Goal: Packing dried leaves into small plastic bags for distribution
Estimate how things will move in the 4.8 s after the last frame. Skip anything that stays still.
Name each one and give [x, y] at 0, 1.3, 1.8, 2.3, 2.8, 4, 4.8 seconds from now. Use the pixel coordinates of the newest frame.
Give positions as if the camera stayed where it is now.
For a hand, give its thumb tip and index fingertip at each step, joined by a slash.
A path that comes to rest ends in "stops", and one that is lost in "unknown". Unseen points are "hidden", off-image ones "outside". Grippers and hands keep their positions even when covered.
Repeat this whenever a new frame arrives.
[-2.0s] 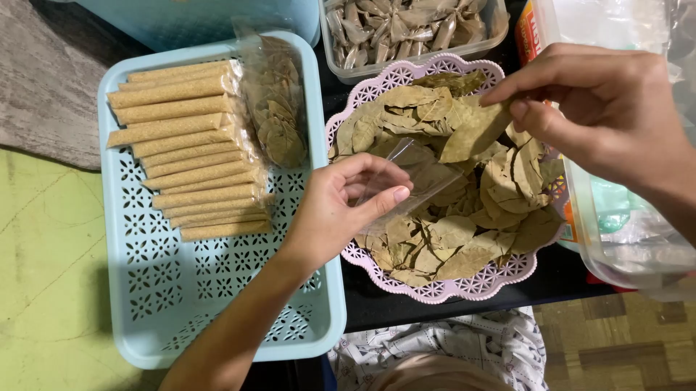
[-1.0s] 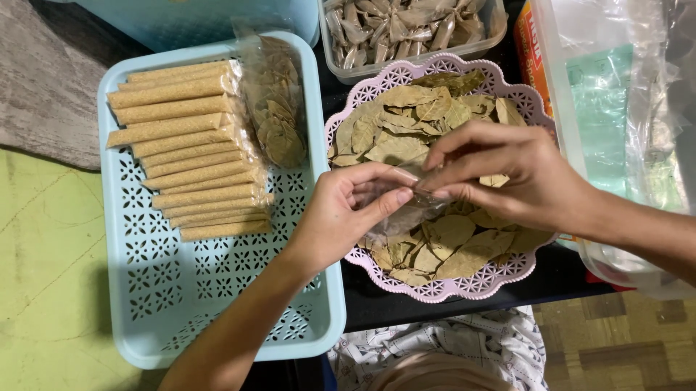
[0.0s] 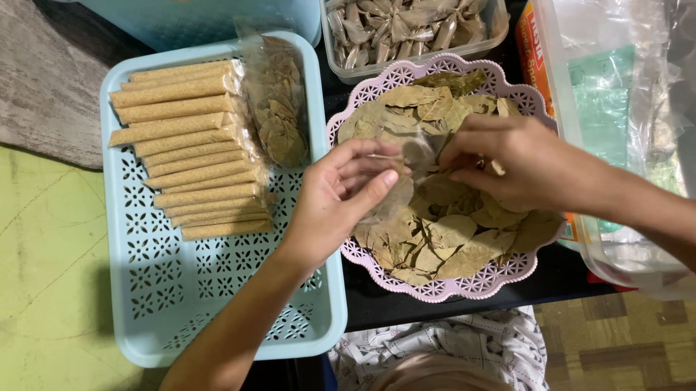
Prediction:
small clear plastic bag: [398, 174] [420, 198] [414, 202] [390, 169] [394, 177] [420, 183] [413, 195]
dried bay leaf: hidden hidden hidden hidden hidden [443, 154] [421, 182]
left hand: [394, 186]/[395, 158] [414, 211]/[419, 184] [410, 211]/[417, 188] [384, 182]/[385, 152] [393, 189]/[393, 154] [416, 209]/[416, 175] [416, 209]/[417, 173]
right hand: [458, 181]/[448, 167] [458, 172]/[448, 162] [449, 187]/[426, 167] [441, 203]/[432, 170] [452, 190]/[448, 181] [473, 152]/[489, 136] [448, 169]/[437, 160]

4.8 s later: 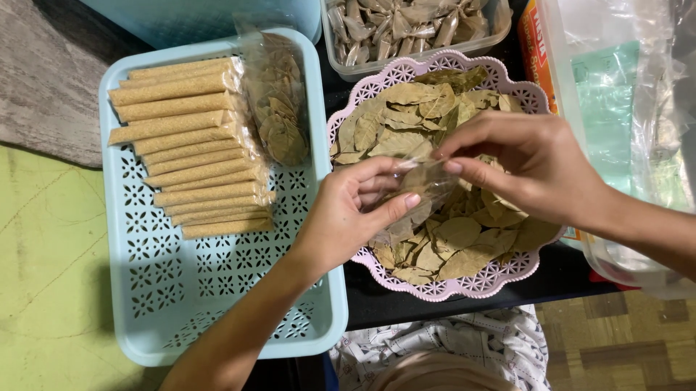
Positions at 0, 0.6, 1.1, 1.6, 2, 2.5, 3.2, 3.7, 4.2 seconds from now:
small clear plastic bag: [413, 193] [416, 201] [380, 153] [403, 171] [414, 184] [416, 184] [417, 197] [412, 197] [427, 182]
dried bay leaf: hidden hidden hidden [445, 113] [463, 119] [465, 122] [420, 175] [394, 186] [407, 172]
left hand: [417, 208]/[418, 171] [418, 215]/[423, 188] [381, 177]/[379, 146] [396, 194]/[401, 165] [406, 205]/[414, 173] [409, 201]/[416, 171] [420, 207]/[423, 183] [406, 207]/[413, 163] [412, 199]/[421, 179]
right hand: [450, 167]/[438, 158] [446, 174]/[426, 167] [443, 184]/[412, 170] [477, 123]/[471, 110] [491, 114]/[502, 81] [485, 121]/[502, 101] [444, 173]/[455, 156] [449, 182]/[416, 167] [452, 155]/[432, 143]

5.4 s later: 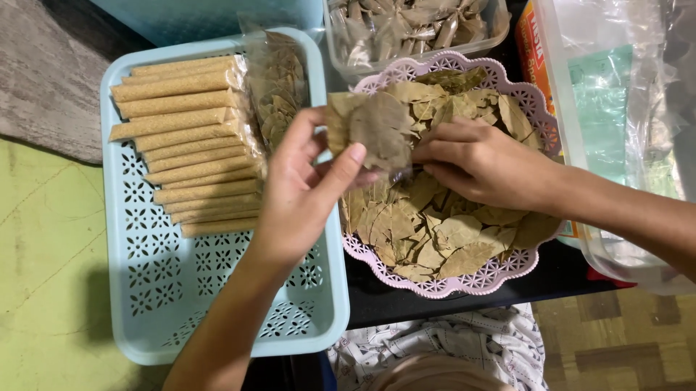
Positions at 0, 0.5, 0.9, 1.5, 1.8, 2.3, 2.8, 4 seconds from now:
small clear plastic bag: [375, 122] [350, 124] [376, 129] [407, 154] [407, 166] [414, 167] [426, 181] [421, 180]
dried bay leaf: [346, 122] [319, 112] [351, 126] [373, 160] [379, 174] [393, 175] hidden hidden
dried bay leaf: hidden hidden hidden [441, 130] [444, 145] [491, 81] [460, 139] [428, 165]
left hand: [360, 153]/[357, 127] [331, 134]/[339, 120] [364, 152]/[364, 131] [391, 188]/[384, 176] [393, 199]/[393, 163] [401, 198]/[408, 163] [408, 209]/[416, 175] [412, 193]/[423, 169]
right hand: [430, 172]/[416, 158] [383, 160]/[384, 144] [390, 145]/[401, 148] [464, 135]/[458, 138] [463, 157]/[467, 144] [529, 66]/[529, 51] [496, 118]/[493, 97] [463, 153]/[460, 136]

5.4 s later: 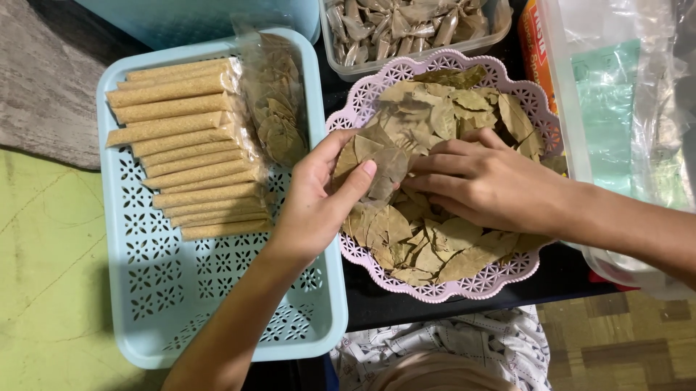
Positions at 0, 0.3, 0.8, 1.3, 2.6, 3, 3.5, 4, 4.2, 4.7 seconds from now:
small clear plastic bag: [386, 154] [386, 154] [391, 158] [419, 175] [415, 179] [414, 177] [386, 154] [385, 153] [386, 153] [392, 158]
dried bay leaf: hidden hidden [433, 160] [533, 71] [430, 163] hidden hidden hidden hidden hidden
left hand: [376, 165]/[379, 133] [376, 165]/[379, 132] [380, 170]/[382, 130] [398, 200]/[411, 170] [408, 199]/[415, 158] [404, 194]/[413, 159] [375, 173]/[382, 143] [373, 164]/[376, 130] [376, 166]/[379, 134] [377, 169]/[382, 138]
right hand: [441, 207]/[411, 184] [457, 173]/[423, 164] [458, 167]/[434, 156] [525, 85]/[575, 22] [462, 152]/[459, 134] [470, 134]/[448, 127] [463, 133]/[445, 117] [443, 166]/[424, 139] [438, 184]/[415, 153] [454, 199]/[433, 171]

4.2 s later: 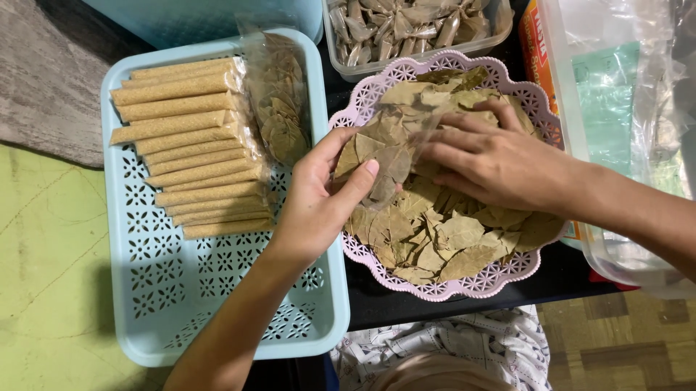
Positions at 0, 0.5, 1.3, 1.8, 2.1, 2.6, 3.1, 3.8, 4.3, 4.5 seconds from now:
small clear plastic bag: [389, 152] [395, 157] [402, 162] [412, 167] [412, 174] [418, 181] [421, 195] [421, 169] stops
dried bay leaf: hidden hidden hidden [481, 82] [482, 118] [436, 163] [426, 184] hidden hidden hidden
left hand: [379, 164]/[382, 134] [380, 168]/[385, 137] [388, 173]/[387, 137] [396, 187]/[401, 158] [398, 193]/[407, 164] [406, 203]/[409, 165] [411, 211]/[423, 178] [404, 197]/[406, 155] [403, 197]/[394, 150] [405, 195]/[406, 155]
right hand: [439, 184]/[417, 153] [455, 199]/[434, 171] [463, 193]/[440, 154] [515, 83]/[519, 43] [518, 96]/[512, 71] [481, 133]/[461, 129] [456, 163]/[450, 150] [511, 107]/[502, 99] [515, 105]/[496, 93] [505, 108]/[492, 80]

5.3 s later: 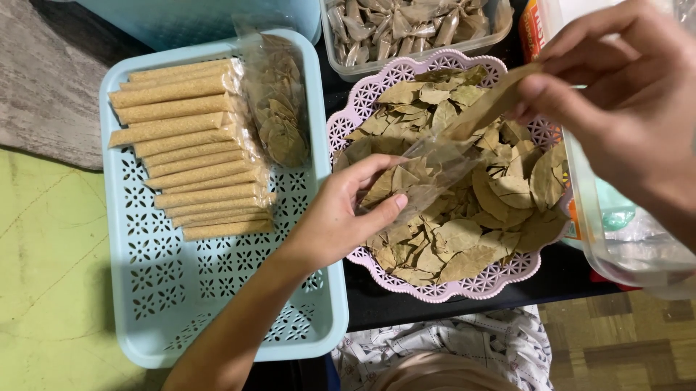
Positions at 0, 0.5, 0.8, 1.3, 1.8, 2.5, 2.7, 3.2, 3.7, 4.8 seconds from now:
small clear plastic bag: [419, 177] [421, 181] [422, 179] [422, 186] [418, 188] [415, 183] [415, 183] [393, 158] stops
dried bay leaf: [489, 104] [445, 150] [453, 143] [438, 168] hidden hidden hidden hidden hidden hidden
left hand: [406, 206]/[415, 170] [406, 206]/[414, 169] [404, 201]/[415, 169] [406, 208]/[416, 173] [411, 201]/[417, 176] [408, 190]/[408, 158] [404, 192]/[405, 168] [383, 170]/[381, 147] [385, 172]/[381, 148] [391, 177]/[383, 149]
right hand: [522, 86]/[552, 55] [476, 136]/[488, 128] [487, 127]/[498, 112] [464, 157]/[471, 146] [473, 148]/[440, 140] [459, 158]/[456, 142] [462, 155]/[459, 144] [454, 168]/[437, 155] [458, 193]/[435, 173] [468, 179]/[459, 143]

